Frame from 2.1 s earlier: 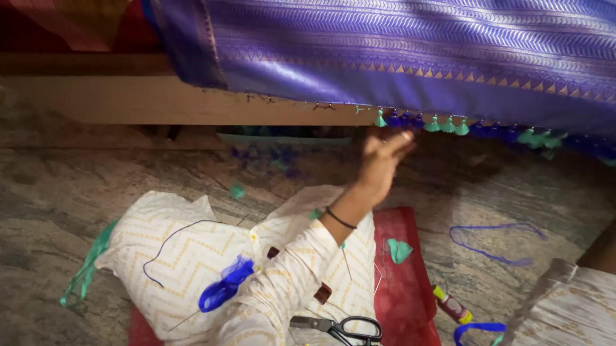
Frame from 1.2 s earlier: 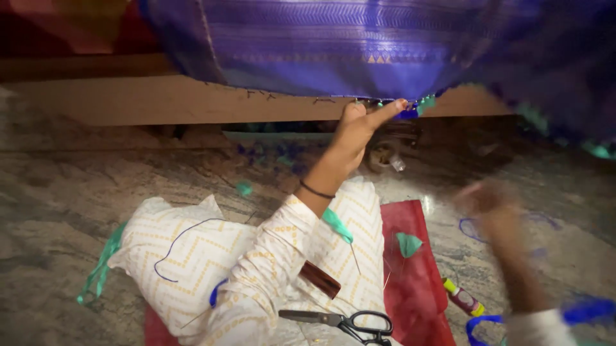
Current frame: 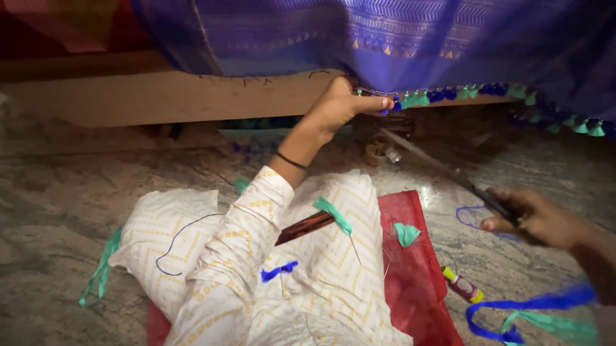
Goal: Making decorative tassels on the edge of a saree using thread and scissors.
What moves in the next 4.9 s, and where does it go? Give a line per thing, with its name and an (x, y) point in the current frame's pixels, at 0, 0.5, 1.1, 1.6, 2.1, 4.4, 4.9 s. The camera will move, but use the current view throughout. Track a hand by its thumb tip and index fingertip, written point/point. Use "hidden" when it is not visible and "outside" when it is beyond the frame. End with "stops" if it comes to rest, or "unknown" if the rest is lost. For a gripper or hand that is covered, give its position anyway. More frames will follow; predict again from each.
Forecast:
black-handled scissors: (460, 180) (478, 158) (478, 151) (477, 153) (477, 146) hidden hidden
purple saree with tassels: (385, 43) (382, 46) (377, 49) (375, 51) (373, 50) (362, 56) (365, 56)
left hand: (387, 102)/(388, 96) (377, 104)/(377, 98) (377, 105)/(378, 103) (375, 102)/(377, 103) (375, 104)/(374, 100) (375, 105)/(376, 106) (375, 106)/(375, 107)
right hand: (478, 221)/(495, 219) (497, 199)/(520, 187) (497, 192)/(510, 179) (506, 197)/(526, 180) (502, 190)/(517, 174) unknown

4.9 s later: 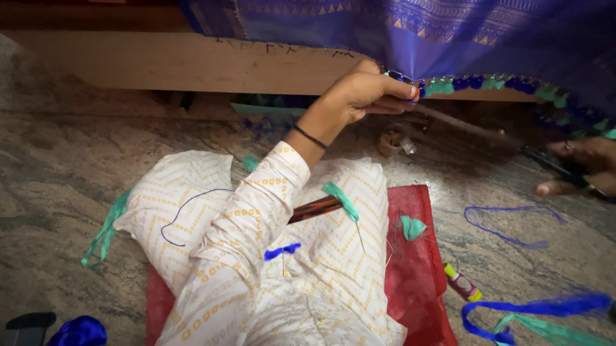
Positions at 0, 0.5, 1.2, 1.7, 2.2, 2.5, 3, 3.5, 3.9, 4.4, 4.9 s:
black-handled scissors: hidden (511, 143) (510, 145) (499, 163) (356, 272) (323, 282) (319, 271) stops
purple saree with tassels: (406, 37) (410, 28) (406, 29) (406, 25) (398, 23) (386, 24) (391, 20) outside (402, 1) (394, 13) (391, 6)
left hand: (412, 90)/(411, 90) (412, 90)/(412, 91) (407, 90)/(406, 91) (410, 91)/(409, 90) (403, 81)/(410, 83) (387, 90)/(392, 90) (388, 109)/(392, 114) (415, 106)/(421, 99) (398, 113)/(393, 105) (383, 136)/(382, 130) (398, 110)/(413, 99)

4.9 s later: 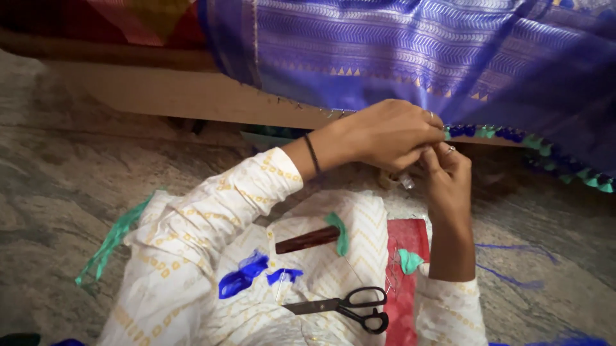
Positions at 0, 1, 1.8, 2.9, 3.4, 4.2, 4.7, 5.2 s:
black-handled scissors: (339, 304) (339, 304) (343, 309) (496, 192) (493, 186) (499, 192) (500, 185) (503, 188)
purple saree with tassels: (416, 60) (419, 66) (459, 71) (460, 67) (456, 69) stops
left hand: (419, 152)/(434, 143) (429, 157)/(423, 145) (490, 96)/(500, 97) (450, 96)/(453, 99) (441, 98)/(447, 98) (443, 97)/(445, 98) stops
right hand: (425, 144)/(413, 144) (441, 157)/(440, 156) (372, 329)/(362, 307) (457, 238)/(489, 227) (461, 232)/(491, 234) (465, 238)/(496, 235) (473, 228)/(505, 232) (469, 235)/(505, 233)

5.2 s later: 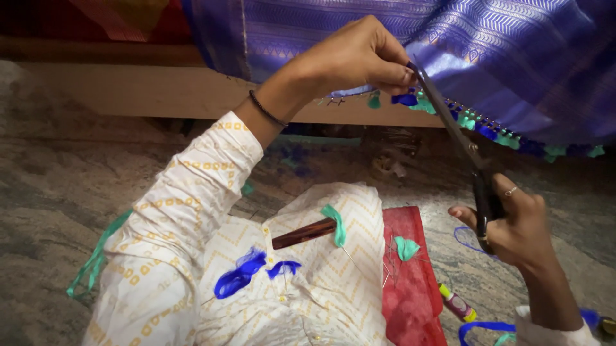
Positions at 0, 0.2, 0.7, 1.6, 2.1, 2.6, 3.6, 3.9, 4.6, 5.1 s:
black-handled scissors: (472, 161) (469, 158) (478, 161) (486, 156) (482, 152) (494, 157) (485, 156) (489, 150) stops
purple saree with tassels: (422, 53) (421, 52) (420, 51) (419, 52) (421, 51) (428, 44) (422, 43) (423, 41) (424, 40) (420, 44)
right hand: (451, 214)/(485, 210) (451, 208)/(482, 208) (459, 210)/(485, 207) (472, 207)/(499, 203) (465, 206)/(501, 198) (469, 209)/(499, 195) (462, 205)/(500, 196) (466, 200)/(501, 198) (462, 198)/(500, 193) (459, 205)/(495, 195)

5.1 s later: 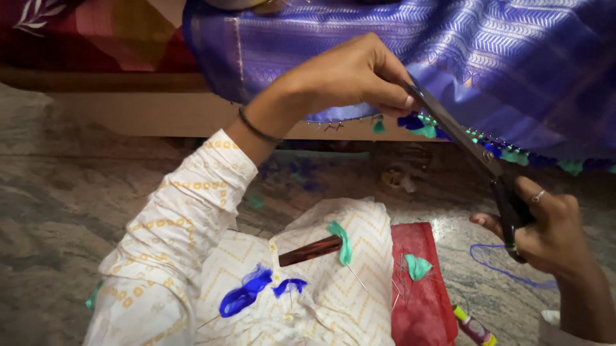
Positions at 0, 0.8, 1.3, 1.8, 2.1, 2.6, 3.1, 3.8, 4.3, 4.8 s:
black-handled scissors: (491, 168) (493, 174) (476, 234) (334, 339) (337, 329) (347, 327) (347, 327) (347, 327) (347, 327) (334, 336)
purple saree with tassels: (422, 65) (423, 71) (405, 74) (407, 74) (399, 77) (389, 79) (390, 77) (422, 69) (434, 68) (421, 70)
left hand: (410, 101)/(420, 99) (407, 107)/(413, 107) (366, 173)/(364, 148) (414, 124)/(414, 118) (412, 121)/(416, 120) (411, 135)/(403, 128) (401, 151)/(390, 126) (412, 141)/(431, 132) (415, 150)/(430, 148) (430, 153)/(442, 146)
right hand: (471, 221)/(508, 211) (478, 230)/(517, 222) (461, 269)/(483, 259) outside/(357, 342) outside/(363, 344) (432, 177)/(426, 174) (416, 134)/(408, 136) (430, 151)/(417, 155) (409, 207)/(401, 214) (360, 342)/(356, 335)

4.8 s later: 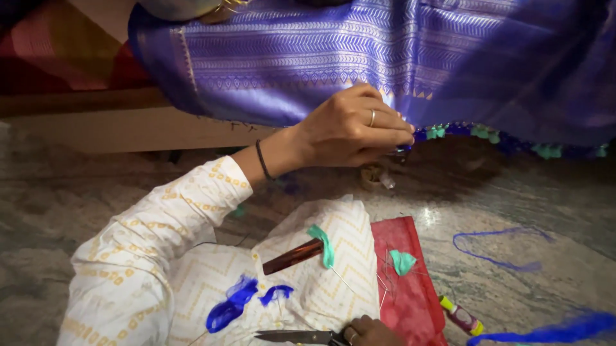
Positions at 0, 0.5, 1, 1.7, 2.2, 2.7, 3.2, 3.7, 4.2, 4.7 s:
black-handled scissors: (325, 337) (346, 323) (455, 198) (435, 176) (439, 178) (426, 175) (426, 177) (434, 175) (430, 173) (431, 169)
purple saree with tassels: (383, 65) (368, 71) (374, 78) (371, 77) (371, 79) (374, 77) (373, 82) (371, 84) (372, 84) (369, 71)
left hand: (397, 150)/(408, 142) (401, 133)/(409, 125) (367, 106)/(376, 101) (357, 101)/(366, 96) (354, 97)/(362, 93) (353, 92)/(361, 91) (350, 90)/(358, 89) (351, 91)/(360, 88) (351, 91)/(358, 90) (349, 96)/(359, 94)
right hand: (352, 341)/(348, 333) (377, 338)/(368, 324) (443, 244)/(466, 235) (435, 222)/(461, 219) (435, 225)/(464, 222) (421, 218)/(446, 217) (422, 224)/(449, 222) (432, 221)/(455, 221) (431, 218)/(460, 220) (431, 218)/(459, 209)

